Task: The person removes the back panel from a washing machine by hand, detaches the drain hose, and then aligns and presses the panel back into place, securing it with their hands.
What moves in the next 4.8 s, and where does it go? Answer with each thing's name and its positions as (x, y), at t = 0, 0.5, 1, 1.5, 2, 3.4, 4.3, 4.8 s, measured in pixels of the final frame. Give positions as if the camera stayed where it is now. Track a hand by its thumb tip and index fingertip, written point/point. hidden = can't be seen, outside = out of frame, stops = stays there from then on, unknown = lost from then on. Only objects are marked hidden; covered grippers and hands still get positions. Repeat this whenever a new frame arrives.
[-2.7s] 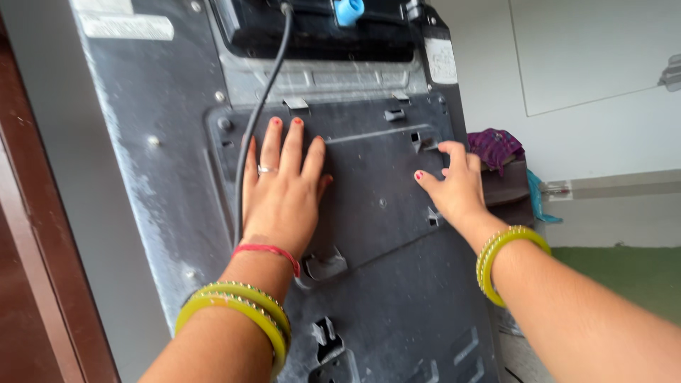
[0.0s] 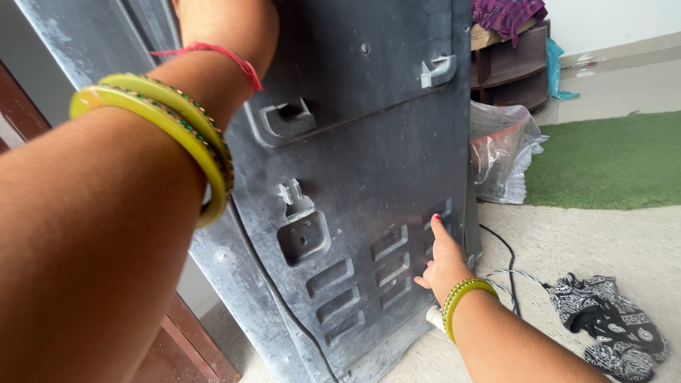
dark grey washing machine back panel: (356, 144) (319, 160) (303, 158) (278, 184) (286, 166) (319, 134) stops
right hand: (435, 213)/(440, 241) (437, 188)/(442, 212) (418, 194)/(445, 207) (422, 191)/(444, 212) (431, 193)/(441, 215) (433, 165)/(447, 191) (439, 174)/(456, 200) (438, 177)/(451, 203)

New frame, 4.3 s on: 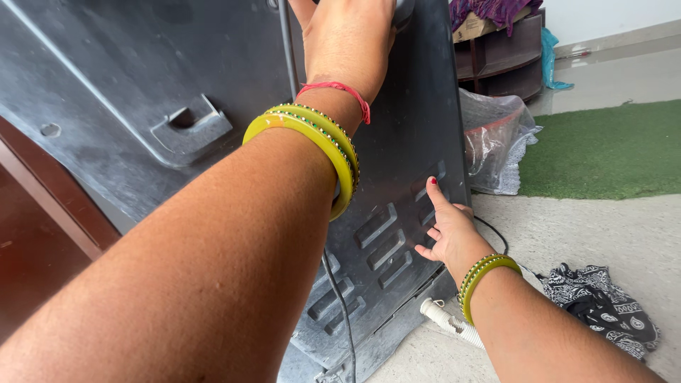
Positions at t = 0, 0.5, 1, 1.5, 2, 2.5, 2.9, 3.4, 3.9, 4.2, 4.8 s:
dark grey washing machine back panel: (303, 144) (303, 142) (301, 142) (301, 142) (302, 144) (303, 150) (319, 143) (321, 160) (317, 120) (286, 66) outside
right hand: (427, 178)/(448, 205) (427, 181)/(444, 207) (427, 180)/(445, 207) (427, 181)/(443, 208) (426, 184)/(445, 211) (432, 195)/(440, 222) (431, 210)/(446, 231) (422, 230)/(452, 246) (378, 48)/(420, 7) outside outside

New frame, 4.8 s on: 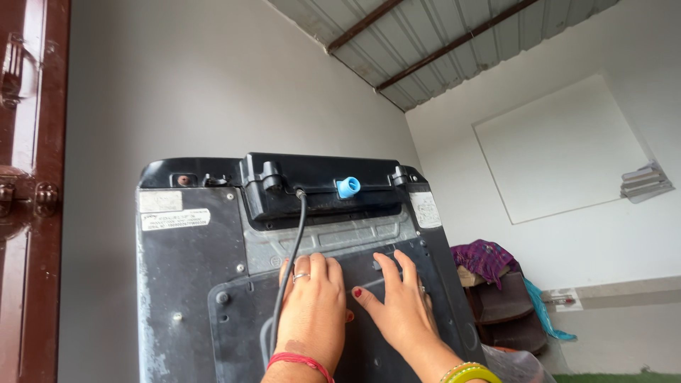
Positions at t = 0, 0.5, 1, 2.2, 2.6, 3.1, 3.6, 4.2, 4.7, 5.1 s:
dark grey washing machine back panel: (351, 356) (352, 359) (356, 348) (343, 329) (364, 353) (370, 361) outside outside outside outside
left hand: (346, 315)/(325, 264) (341, 291)/(333, 268) (326, 299)/(329, 268) (400, 301)/(392, 295) (362, 297)/(361, 295) (326, 311)/(332, 294) (325, 313)/(331, 293) (290, 360)/(253, 304) (296, 366)/(267, 312) outside/(275, 352)
right hand: (360, 292)/(380, 252) (382, 275)/(390, 267) (389, 278)/(387, 266) (395, 288)/(385, 255) (390, 279)/(393, 258) (414, 290)/(436, 274) (413, 292)/(427, 272) (334, 314)/(353, 281) (332, 311)/(342, 285) (337, 330)/(349, 298)

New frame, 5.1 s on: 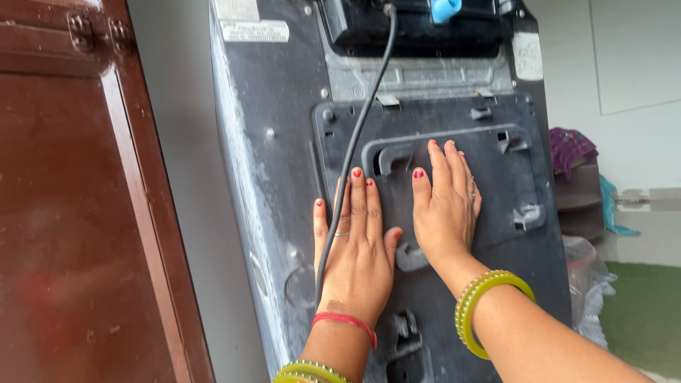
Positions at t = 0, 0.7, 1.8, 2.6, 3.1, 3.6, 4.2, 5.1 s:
dark grey washing machine back panel: (458, 271) (465, 279) (464, 282) (485, 267) (470, 279) (473, 276) (467, 267) (468, 246)
left hand: (397, 225)/(366, 179) (400, 380)/(381, 269) (355, 285)/(394, 225) (410, 243)/(403, 187) (417, 273)/(430, 243) (417, 266)/(428, 246) (426, 262)/(429, 243) (436, 193)/(449, 161)
right hand: (421, 173)/(435, 145) (416, 313)/(441, 269) (465, 270)/(478, 240) (623, 203)/(591, 227) (662, 230)/(616, 255) (598, 245)/(577, 267) (526, 244)/(521, 233) (518, 151)/(519, 133)

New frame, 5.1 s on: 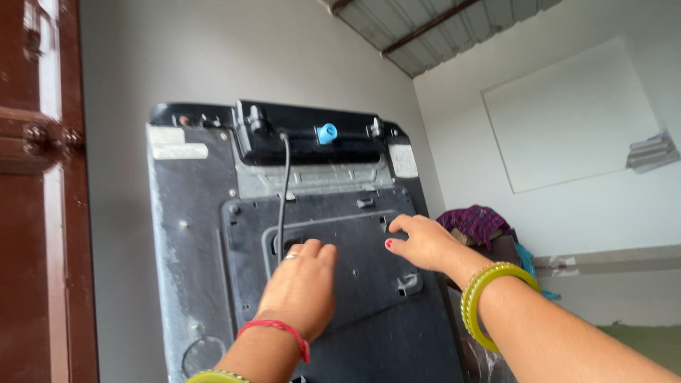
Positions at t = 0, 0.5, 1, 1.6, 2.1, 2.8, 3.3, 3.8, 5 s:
dark grey washing machine back panel: (351, 324) (352, 332) (326, 315) (325, 242) (336, 214) (330, 211) (323, 208) (326, 212) (328, 235)
left hand: (316, 286)/(328, 261) (407, 270)/(407, 244) (420, 262)/(417, 234) (409, 215)/(401, 190) (385, 191)/(383, 173) (321, 197)/(326, 191) (284, 219)/(275, 196) (261, 215)/(264, 208) (256, 230)/(265, 216)
right hand: (388, 247)/(392, 232) (415, 257)/(413, 227) (420, 248)/(418, 232) (404, 203)/(397, 190) (386, 180)/(376, 169) (350, 195)/(357, 196) (335, 199)/(338, 201) (332, 205)/(329, 199) (294, 257)/(304, 255)

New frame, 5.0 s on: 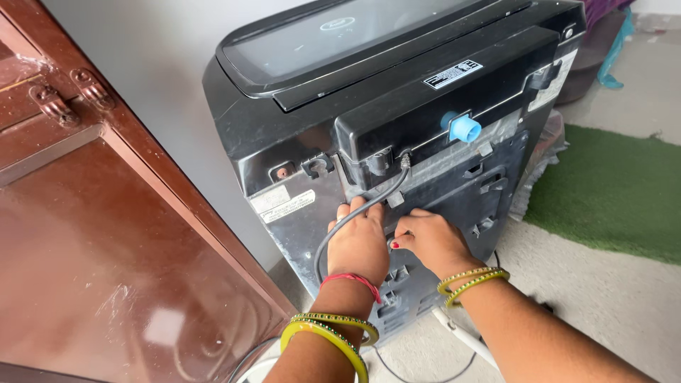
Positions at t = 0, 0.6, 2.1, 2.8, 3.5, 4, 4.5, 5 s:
dark grey washing machine back panel: (431, 250) (428, 280) (430, 294) (434, 248) (436, 228) (433, 260) (441, 285) (501, 289)
left hand: (373, 239)/(376, 209) (378, 229)/(380, 205) (385, 206)/(387, 188) (417, 209)/(417, 197) (454, 175)/(461, 163) (464, 198)/(469, 183) (468, 211)/(454, 196) (530, 215)/(523, 197)
right hand: (397, 242)/(405, 240) (394, 243)/(405, 229) (401, 254)/(415, 241) (485, 182)/(503, 162) (508, 157)/(516, 141) (524, 171)/(534, 158) (540, 183)/(554, 165) (617, 189)/(634, 161)

